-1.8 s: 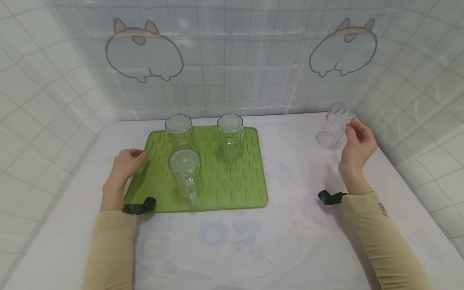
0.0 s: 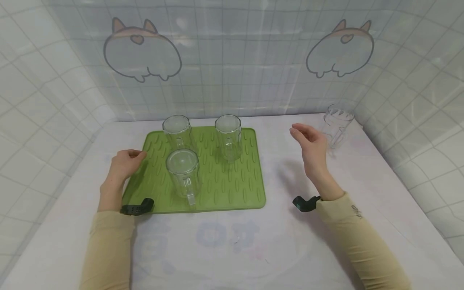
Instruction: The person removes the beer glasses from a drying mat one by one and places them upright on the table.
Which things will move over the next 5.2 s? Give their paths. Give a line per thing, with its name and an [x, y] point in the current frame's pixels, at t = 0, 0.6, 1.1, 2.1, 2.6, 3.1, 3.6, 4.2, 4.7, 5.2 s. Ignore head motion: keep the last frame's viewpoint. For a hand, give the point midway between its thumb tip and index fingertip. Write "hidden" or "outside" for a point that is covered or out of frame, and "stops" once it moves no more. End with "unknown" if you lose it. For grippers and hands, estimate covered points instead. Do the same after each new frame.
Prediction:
right hand: [286, 127] [267, 131] [252, 138] [225, 149] [219, 151] [220, 151] [221, 150] [222, 148] [223, 148] [227, 148]

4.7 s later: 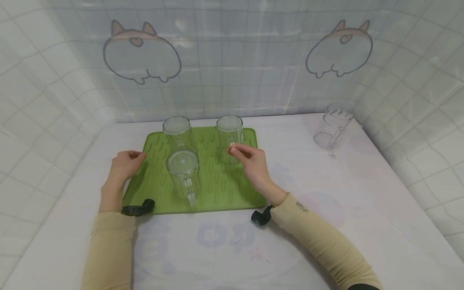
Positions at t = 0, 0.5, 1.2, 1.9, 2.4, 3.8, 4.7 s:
clear glass beer mug: [230, 139] [233, 141] [236, 141] [243, 144] [247, 144] stops
right hand: [223, 148] [227, 149] [232, 149] [239, 152] [243, 153] [244, 156] [242, 159]

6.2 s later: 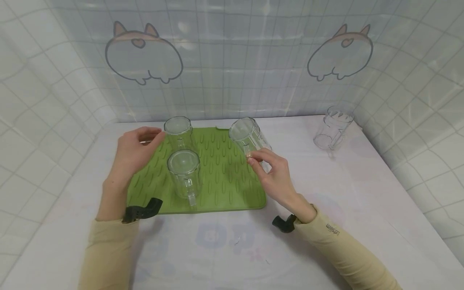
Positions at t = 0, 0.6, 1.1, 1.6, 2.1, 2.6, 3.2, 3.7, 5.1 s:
clear glass beer mug: [250, 141] [250, 141] [249, 142] [248, 142] [243, 145] [239, 150] [238, 155] [236, 155] [234, 151]
left hand: [155, 132] [173, 137] [190, 143] [199, 145] [208, 148] [214, 150] stops
right hand: [241, 160] [240, 162] [239, 164] [237, 167] [233, 171] [228, 178] [224, 183] stops

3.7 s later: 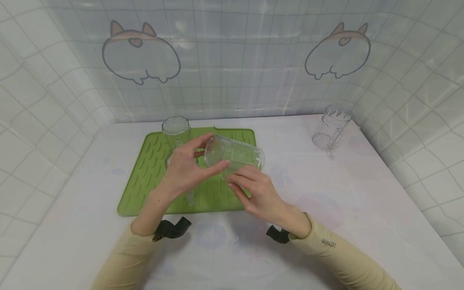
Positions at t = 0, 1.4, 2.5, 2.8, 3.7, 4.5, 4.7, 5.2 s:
clear glass beer mug: [234, 155] [232, 151] [227, 142] [224, 138] [223, 136] [228, 135] [229, 134] [229, 131]
left hand: [213, 150] [212, 148] [201, 140] [196, 136] [193, 135] [199, 138] [201, 139] [202, 142]
right hand: [221, 185] [220, 182] [239, 163] [241, 161] [238, 164] [244, 160] [245, 158] [246, 153]

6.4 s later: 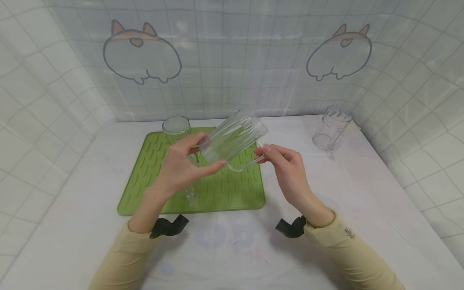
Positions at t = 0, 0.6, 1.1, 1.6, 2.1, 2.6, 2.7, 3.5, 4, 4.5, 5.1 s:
clear glass beer mug: [233, 138] [237, 144] stops
left hand: [211, 153] [217, 162] [217, 164] [218, 164] [218, 164] [218, 163] [218, 163] [197, 136] [150, 121] [137, 134] [135, 148]
right hand: [255, 150] [255, 157] [254, 158] [254, 158] [253, 158] [249, 160] [249, 160] [246, 160] stops

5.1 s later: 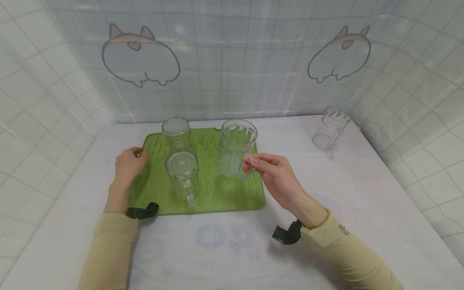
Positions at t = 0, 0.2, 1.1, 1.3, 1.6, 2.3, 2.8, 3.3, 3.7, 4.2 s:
clear glass beer mug: [236, 148] [236, 148] [235, 150] [235, 150] [238, 150] [248, 148] [256, 143] [263, 140] [270, 134] [277, 129]
right hand: [241, 162] [241, 162] [240, 163] [239, 163] [242, 163] [252, 159] [260, 153] [266, 148] [273, 143] [279, 137]

